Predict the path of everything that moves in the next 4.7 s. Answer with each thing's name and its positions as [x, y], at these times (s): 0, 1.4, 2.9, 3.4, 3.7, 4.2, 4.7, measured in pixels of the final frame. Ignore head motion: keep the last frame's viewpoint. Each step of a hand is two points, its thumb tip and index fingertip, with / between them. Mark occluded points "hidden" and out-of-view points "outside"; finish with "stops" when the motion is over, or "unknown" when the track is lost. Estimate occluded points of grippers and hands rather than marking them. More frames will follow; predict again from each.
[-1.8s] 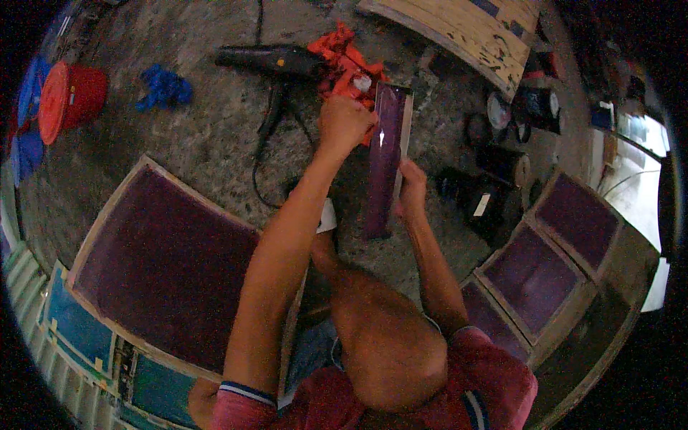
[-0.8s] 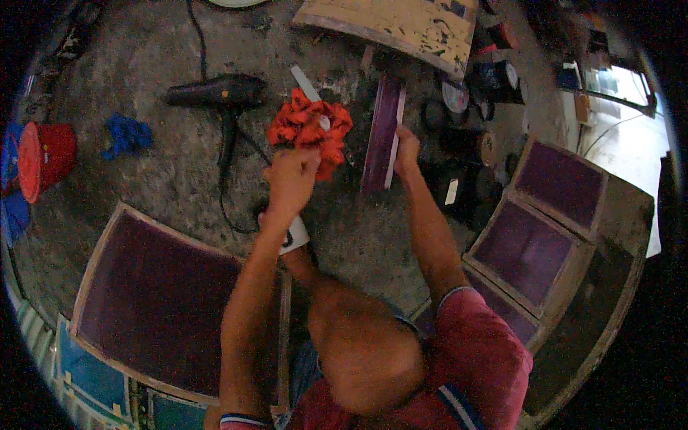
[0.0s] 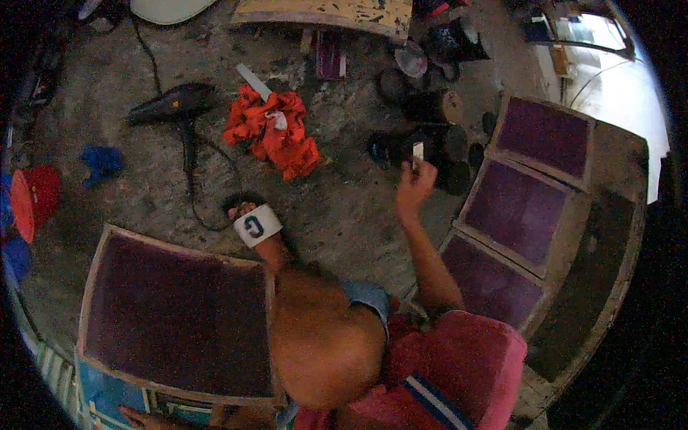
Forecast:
small white scraper card: [418, 153] [410, 144] [106, 273] [96, 370] [112, 390] [127, 198] [110, 238]
left hand: [124, 409]/[124, 408] [159, 397]/[143, 383] [174, 379]/[184, 365] [166, 382]/[179, 367] [167, 382]/[176, 367] [172, 380]/[184, 367] [174, 389]/[182, 374]
right hand: [401, 163]/[405, 156] [411, 156]/[419, 151] [109, 245]/[113, 237] [95, 333]/[93, 329] [107, 341]/[106, 343] [134, 186]/[136, 184] [116, 218]/[120, 211]

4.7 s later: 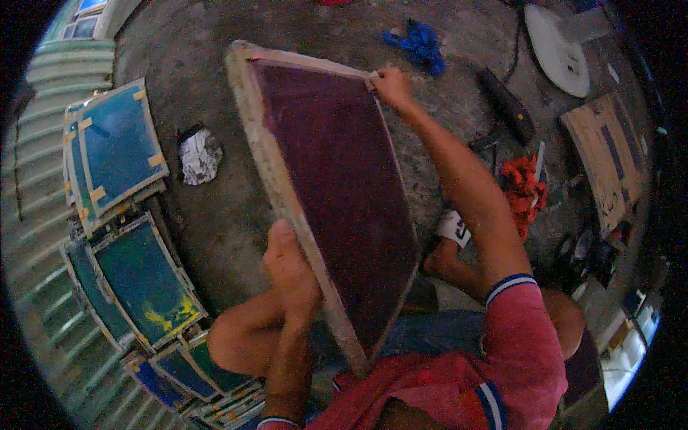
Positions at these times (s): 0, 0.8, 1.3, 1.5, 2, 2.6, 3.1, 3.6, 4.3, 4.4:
large purple screen with wooden frame: [335, 191] [352, 206] [336, 200] [331, 198] [342, 198] [338, 194] [339, 191] [346, 204] [344, 195] [346, 197]
small white scraper card: [373, 81] [290, 57] [392, 92] [382, 91] [308, 67] [388, 87] [372, 87] [300, 135] [347, 89] [310, 97]
left hand: [284, 226]/[302, 225] [302, 209]/[317, 211] [277, 218]/[296, 218] [272, 222]/[290, 224] [284, 217]/[298, 217] [278, 214]/[291, 215] [285, 218]/[300, 220] [287, 210]/[300, 216] [285, 217]/[299, 224] [288, 214]/[303, 222]
right hand: [374, 77]/[377, 78] [294, 60]/[296, 59] [394, 89]/[397, 87] [384, 87]/[387, 88] [322, 68]/[316, 64] [388, 83]/[389, 86] [371, 83]/[373, 86] [331, 127]/[316, 126] [347, 86]/[351, 89] [314, 97]/[318, 96]

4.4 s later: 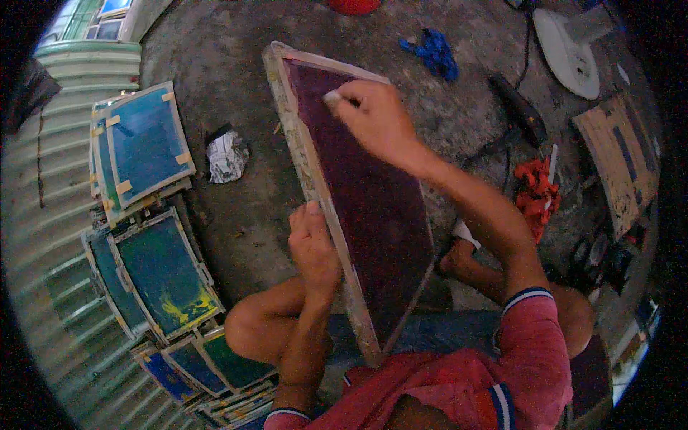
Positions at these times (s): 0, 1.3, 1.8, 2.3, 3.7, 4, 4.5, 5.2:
large purple screen with wooden frame: [365, 193] [366, 194] [365, 195] [347, 189] [339, 186] [351, 186] [361, 184] [361, 183]
small white scraper card: [332, 101] [329, 57] [303, 62] [408, 99] [416, 182] [413, 187] [394, 210] [376, 263]
left hand: [311, 207]/[325, 216] [314, 205]/[325, 210] [306, 204]/[318, 208] [283, 210]/[303, 219] [250, 157]/[269, 159] [266, 141]/[287, 152] [284, 127]/[295, 145] [283, 124]/[297, 141]
right hand: [336, 101]/[340, 100] [336, 60]/[331, 57] [328, 74]/[315, 69] [411, 93]/[413, 95] [421, 184]/[418, 175] [413, 185]/[414, 181] [397, 210]/[394, 206] [406, 262]/[389, 259]

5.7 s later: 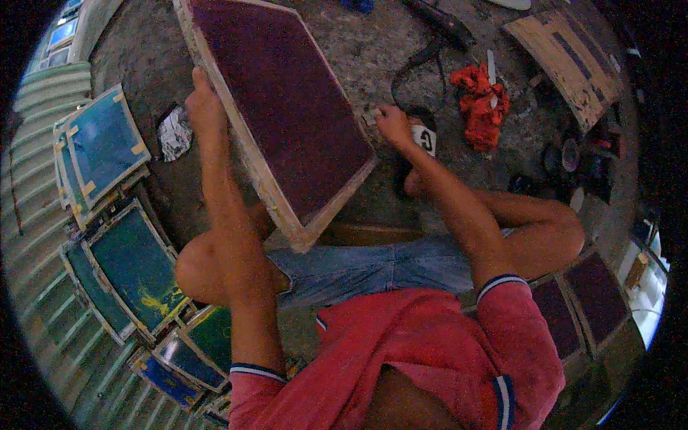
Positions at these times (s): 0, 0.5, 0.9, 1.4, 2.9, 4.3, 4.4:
large purple screen with wooden frame: [282, 107] [287, 111] [290, 109] [282, 112] [283, 128] [255, 101] [257, 101]
small white scraper card: [372, 116] [351, 126] [325, 142] [370, 139] [232, 74] [346, 44] [342, 39]
left hand: [202, 67]/[221, 85] [205, 61]/[227, 82] [208, 61]/[227, 82] [199, 68]/[220, 87] [192, 75]/[220, 84] [173, 112]/[195, 106] [172, 113]/[195, 106]
right hand: [377, 114]/[380, 112] [354, 124]/[354, 121] [329, 149]/[324, 142] [377, 142]/[372, 137] [255, 75]/[241, 69] [350, 48]/[348, 42] [346, 42]/[342, 36]

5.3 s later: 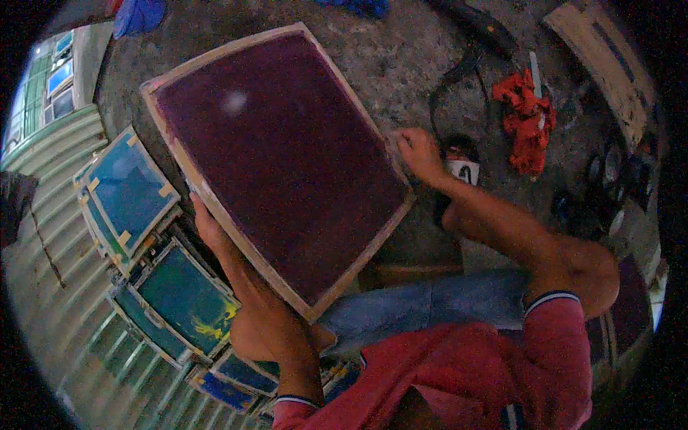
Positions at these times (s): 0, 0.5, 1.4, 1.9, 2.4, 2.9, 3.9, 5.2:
large purple screen with wooden frame: [282, 163] [274, 162] [273, 162] [279, 168] [276, 159] [279, 180] [286, 166] [194, 85]
small white scraper card: [393, 138] hidden hidden [179, 110] [329, 29] [123, 104] hidden [603, 246]
left hand: [188, 197]/[208, 180] [191, 194]/[222, 194] [199, 195]/[232, 191] [203, 181]/[241, 182] [198, 191]/[233, 187] [197, 177]/[228, 174] [159, 145]/[198, 163] [143, 221]/[161, 198]
right hand: [400, 138]/[396, 133] [319, 38]/[325, 39] [285, 40]/[294, 40] [210, 108]/[201, 106] [328, 23]/[333, 23] [189, 61]/[203, 59] [606, 322]/[621, 299] [467, 32]/[464, 35]

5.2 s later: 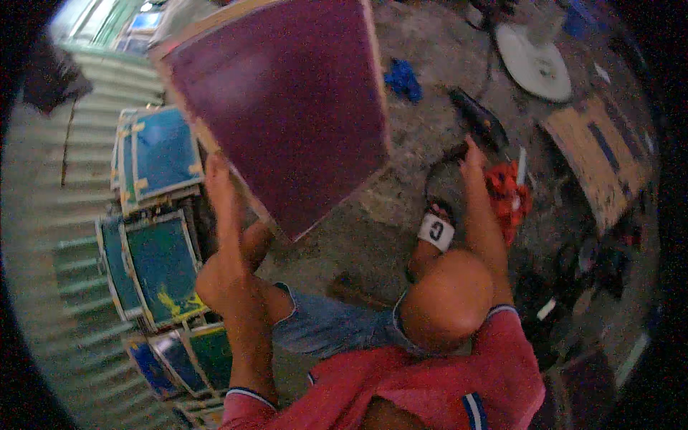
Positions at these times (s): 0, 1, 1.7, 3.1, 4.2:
large purple screen with wooden frame: [285, 102] [305, 105] [295, 109] [300, 110] [292, 111]
black hair dryer: [480, 118] [527, 102] [416, 79] [403, 97] [367, 161]
left hand: [211, 156]/[224, 154] [227, 129]/[245, 133] [224, 139]/[244, 144] [224, 133]/[243, 132] [220, 136]/[239, 135]
right hand: [463, 136]/[463, 139] [524, 199]/[524, 156] [419, 165]/[420, 144] [400, 183]/[396, 144] [381, 203]/[373, 161]

